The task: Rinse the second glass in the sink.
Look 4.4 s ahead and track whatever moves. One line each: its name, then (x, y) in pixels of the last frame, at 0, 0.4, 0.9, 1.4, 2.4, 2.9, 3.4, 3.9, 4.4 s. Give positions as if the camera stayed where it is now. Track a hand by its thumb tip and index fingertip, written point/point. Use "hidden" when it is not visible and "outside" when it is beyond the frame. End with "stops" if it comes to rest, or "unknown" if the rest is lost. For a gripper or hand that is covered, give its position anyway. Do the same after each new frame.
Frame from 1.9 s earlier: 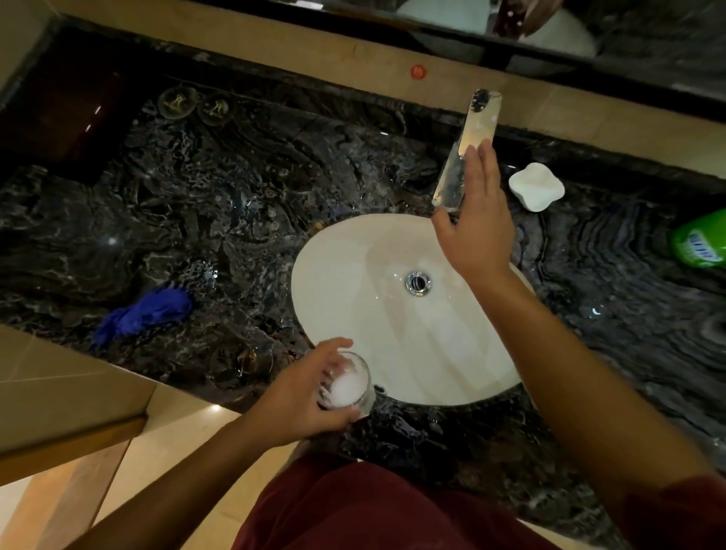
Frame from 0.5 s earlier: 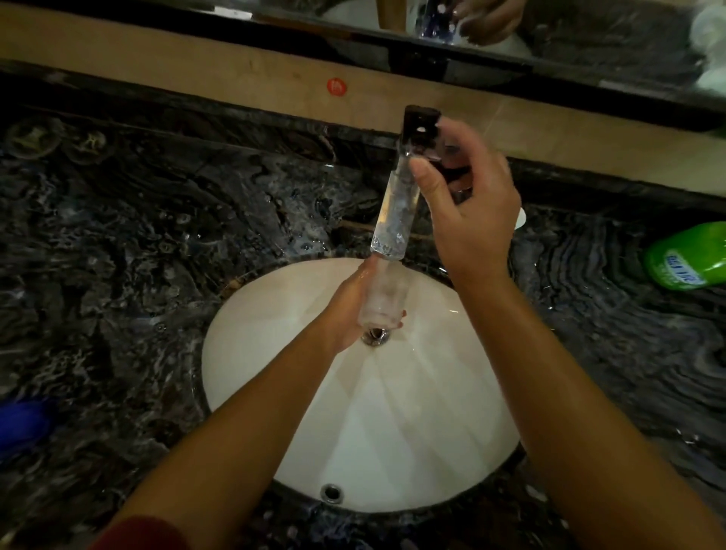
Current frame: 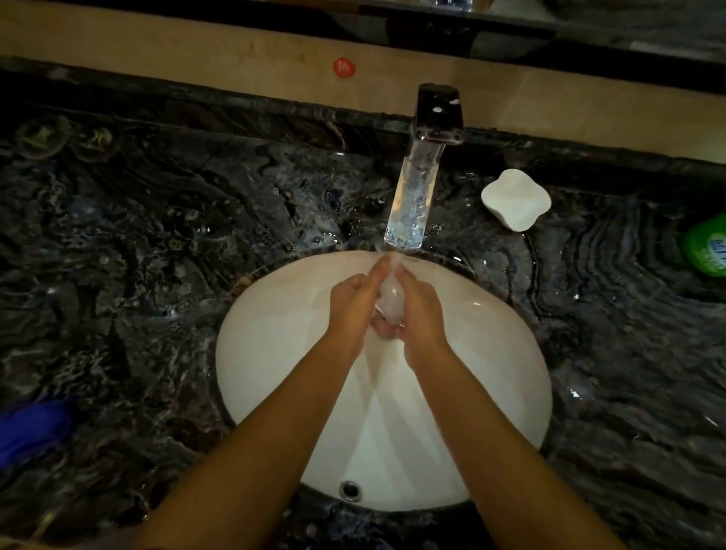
clear drinking glass: (390, 295) (369, 295) (379, 300) (391, 294) (376, 304) (377, 293) (376, 289) (380, 302) (384, 291)
left hand: (386, 265)/(386, 292) (368, 270)/(386, 278) (377, 277)/(394, 288) (396, 273)/(393, 259) (363, 269)/(380, 281) (367, 272)/(377, 283) (372, 267)/(380, 274) (379, 271)/(382, 281) (366, 271)/(375, 271)
right hand: (397, 264)/(387, 276) (371, 264)/(378, 267) (382, 266)/(386, 278) (395, 273)/(374, 295) (396, 303)/(390, 296) (355, 298)/(365, 283) (368, 303)/(370, 308) (387, 276)/(399, 274) (371, 311)/(374, 325)

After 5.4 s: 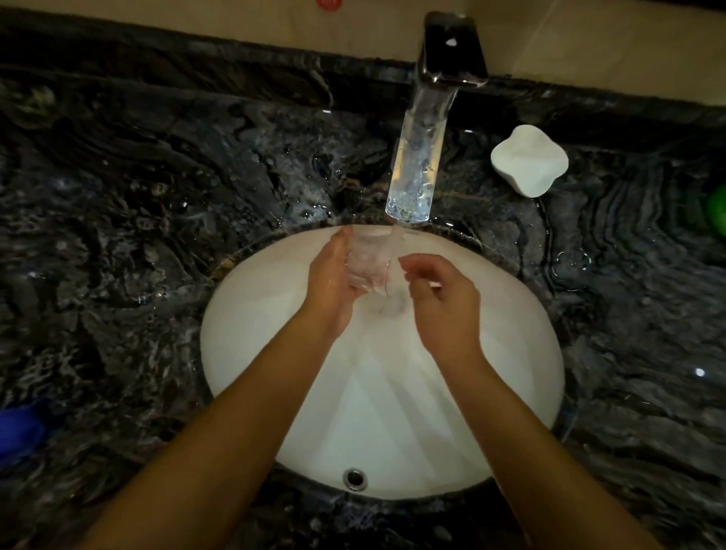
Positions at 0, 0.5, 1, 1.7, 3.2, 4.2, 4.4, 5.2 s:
clear drinking glass: (370, 259) (389, 271) (384, 262) (373, 267) (395, 275) (385, 260) (390, 280) (393, 271)
left hand: (353, 230)/(366, 247) (371, 233)/(391, 249) (389, 241)/(386, 239) (364, 257)/(389, 266) (384, 239)/(393, 234) (414, 265)/(391, 221) (406, 253)/(393, 239) (407, 260)/(405, 237)
right hand: (412, 282)/(401, 260) (368, 270)/(361, 266) (399, 232)/(376, 250) (388, 237)/(390, 241) (396, 245)/(377, 263) (389, 243)/(363, 267) (394, 256)/(376, 260) (392, 253)/(369, 281)

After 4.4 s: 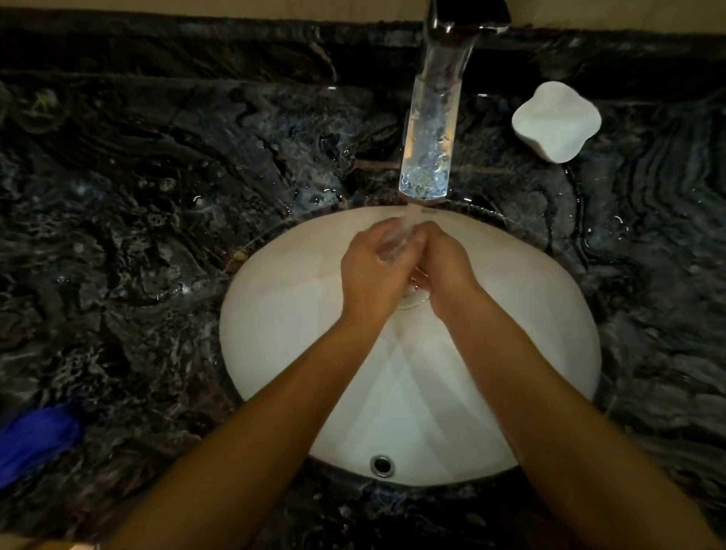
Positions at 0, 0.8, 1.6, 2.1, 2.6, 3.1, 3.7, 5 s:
clear drinking glass: (408, 263) (412, 253) (415, 251) (402, 251) (396, 254) (390, 250) (414, 243) (394, 240)
left hand: (424, 234)/(410, 219) (426, 241)/(422, 216) (412, 207)/(413, 209) (388, 215)/(390, 209) (372, 223)/(389, 228) (367, 220)/(382, 218) (392, 208)/(394, 216) (376, 223)/(374, 212)
right hand: (412, 238)/(393, 243) (410, 235)/(387, 266) (431, 229)/(392, 245) (402, 217)/(381, 231) (387, 224)/(383, 225) (395, 220)/(396, 227) (420, 213)/(380, 235) (408, 207)/(386, 222)

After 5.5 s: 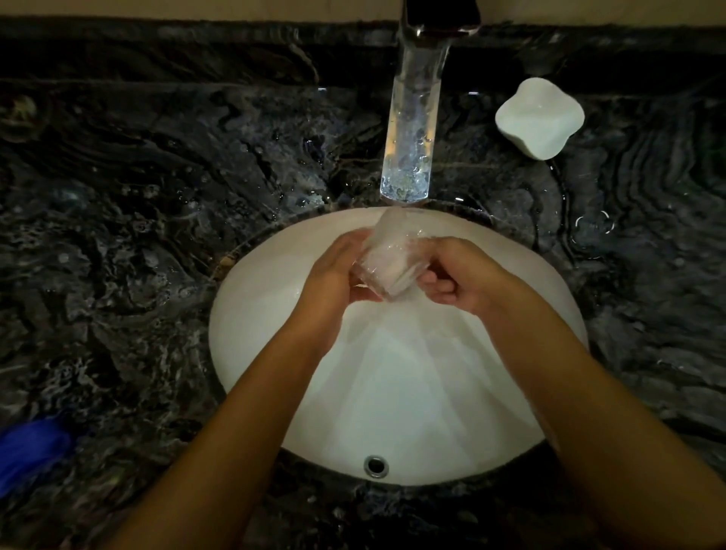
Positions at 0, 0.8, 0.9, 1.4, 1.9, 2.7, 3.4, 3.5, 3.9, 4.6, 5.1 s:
clear drinking glass: (394, 254) (400, 247) (401, 247) (389, 260) (381, 253) (378, 250) (372, 315) (365, 315) (261, 282) (100, 410) outside
chrome faucet lever: (441, 14) (441, 14) (441, 14) (441, 14) (441, 14) (441, 14) (441, 14) (441, 14) outside (434, 13) (434, 28)
left hand: (358, 238)/(377, 234) (387, 213)/(400, 219) (401, 224)/(398, 212) (380, 221)/(401, 233) (346, 231)/(359, 220) (396, 259)/(376, 220) (407, 312)/(399, 286) (407, 317)/(386, 279) (324, 340)/(247, 212) (120, 463)/(105, 298) outside/(121, 545)
right hand: (407, 251)/(411, 262) (416, 205)/(390, 237) (411, 206)/(386, 234) (391, 219)/(369, 239) (372, 244)/(386, 221) (405, 224)/(404, 251) (395, 261)/(407, 277) (434, 219)/(444, 236) (382, 107)/outside (354, 179)/(397, 50) (372, 214)/(408, 97)

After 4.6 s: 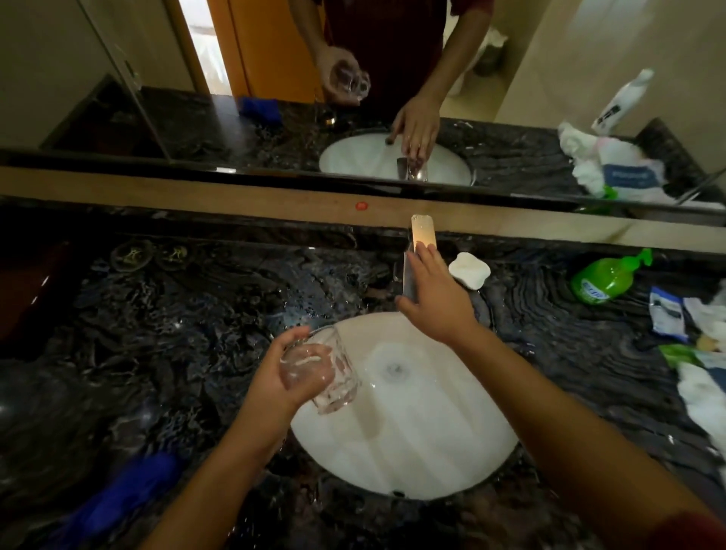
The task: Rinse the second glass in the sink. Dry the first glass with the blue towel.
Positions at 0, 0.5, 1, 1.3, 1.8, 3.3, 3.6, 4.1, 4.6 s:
clear drinking glass: (320, 370) (329, 482) outside outside outside outside outside outside (501, 544)
blue towel: (123, 497) (123, 497) (123, 497) (123, 497) (123, 497) (193, 400) (365, 419) (439, 406) (493, 398)
left hand: (343, 378)/(314, 330) (363, 504)/(318, 438) outside outside outside/(283, 547) outside outside/(329, 545) outside/(461, 470) outside/(492, 452)
right hand: (398, 291)/(413, 247) (405, 306)/(418, 262) (412, 315)/(415, 281) (411, 316)/(414, 291) (405, 318)/(409, 287) (200, 409)/(192, 395) (355, 393)/(354, 405) (488, 391)/(443, 382) (513, 443)/(459, 451)

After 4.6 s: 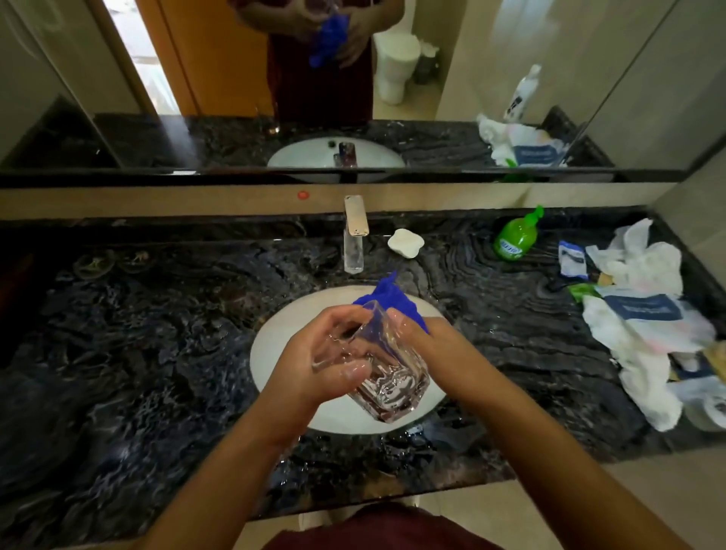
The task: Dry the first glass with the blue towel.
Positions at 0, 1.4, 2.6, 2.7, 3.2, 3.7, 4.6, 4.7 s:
clear drinking glass: (377, 365) (347, 342) (365, 322) (368, 320) (371, 313) (370, 321) (343, 277) (340, 279)
blue towel: (391, 302) (424, 301) (390, 329) (388, 326) (400, 314) (416, 299) (391, 275) (392, 268)
left hand: (374, 367)/(374, 318) (344, 342)/(343, 309) (373, 329)/(348, 292) (376, 325)/(348, 284) (350, 301)/(368, 310) (340, 292)/(371, 306) (284, 261)/(359, 261) (291, 259)/(363, 260)
right hand: (386, 308)/(369, 342) (443, 294)/(446, 268) (394, 312)/(371, 302) (390, 316)/(373, 299) (382, 308)/(382, 275) (450, 276)/(402, 274) (373, 318)/(398, 261) (374, 315)/(378, 263)

